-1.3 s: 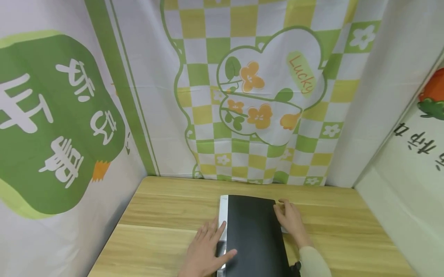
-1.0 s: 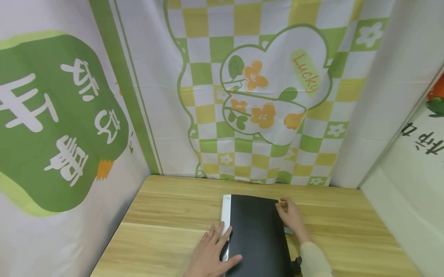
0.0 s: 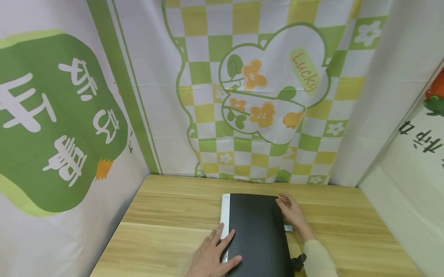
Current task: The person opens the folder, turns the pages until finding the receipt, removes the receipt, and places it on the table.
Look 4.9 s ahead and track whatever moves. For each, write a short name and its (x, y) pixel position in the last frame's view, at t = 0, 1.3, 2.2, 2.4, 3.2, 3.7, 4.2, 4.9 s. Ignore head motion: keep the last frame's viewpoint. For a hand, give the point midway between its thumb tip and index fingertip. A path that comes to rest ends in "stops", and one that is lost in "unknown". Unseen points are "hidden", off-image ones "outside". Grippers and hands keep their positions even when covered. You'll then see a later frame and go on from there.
black folder: (255, 235) (257, 236) (253, 231) (251, 230) (236, 232) (226, 233) (221, 233) (215, 234)
right hand: (280, 195) (284, 203) (277, 197) (267, 201) (245, 211) (229, 227) (226, 235) (279, 216)

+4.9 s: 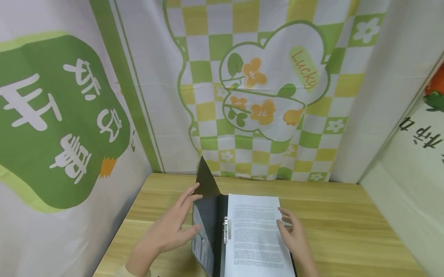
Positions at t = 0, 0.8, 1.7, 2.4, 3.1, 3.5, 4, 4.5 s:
left hand: (204, 209) (183, 213) (175, 228) (172, 235) (172, 237) (173, 239) (174, 240) (175, 242)
right hand: (280, 212) (284, 210) (283, 201) (280, 197) (279, 196) (279, 196) (280, 196) (281, 192)

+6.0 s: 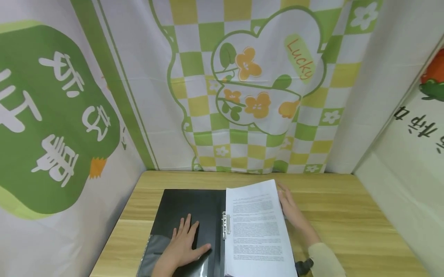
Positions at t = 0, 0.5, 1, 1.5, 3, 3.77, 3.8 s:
left hand: (207, 232) (212, 230) (229, 218) (264, 221) (267, 218) stops
right hand: (281, 186) (278, 194) (273, 199) (269, 201) (269, 202) (269, 207) (269, 208)

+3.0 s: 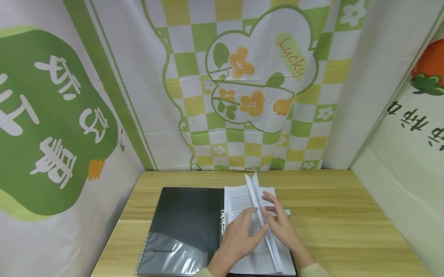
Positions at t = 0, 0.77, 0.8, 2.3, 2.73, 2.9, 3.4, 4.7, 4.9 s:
printed white page: (247, 226) (249, 227) (249, 227) (246, 225) (241, 225) (239, 224) (231, 219) (208, 226) (208, 226)
printed white page: (265, 223) (270, 224) (270, 224) (256, 229) stops
left hand: (264, 215) (265, 218) (266, 218) (259, 214) (250, 216) (246, 214) (235, 213) (201, 227) (201, 231)
right hand: (265, 199) (265, 204) (265, 205) (258, 210) (251, 217) (245, 221) (231, 232) (219, 249) (220, 249)

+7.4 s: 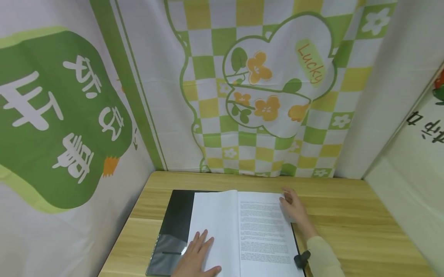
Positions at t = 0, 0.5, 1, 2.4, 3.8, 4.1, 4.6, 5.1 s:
right hand: (284, 192) (282, 194) (283, 196) (290, 197) (283, 202) (280, 205) (279, 208) (277, 207)

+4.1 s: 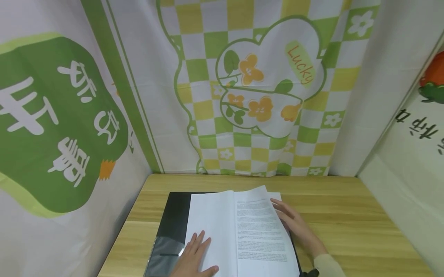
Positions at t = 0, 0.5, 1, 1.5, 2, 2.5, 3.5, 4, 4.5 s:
printed white page: (260, 232) (260, 231) (258, 228) (258, 228) (251, 226) (246, 226) (235, 225) (231, 226) (223, 226)
left hand: (217, 249) (218, 250) (231, 242) (244, 236) (253, 208) (249, 205) (234, 203) (228, 209) (220, 214)
right hand: (276, 204) (274, 206) (272, 206) (269, 207) (260, 209) (252, 214) (238, 230) (238, 232) (237, 235)

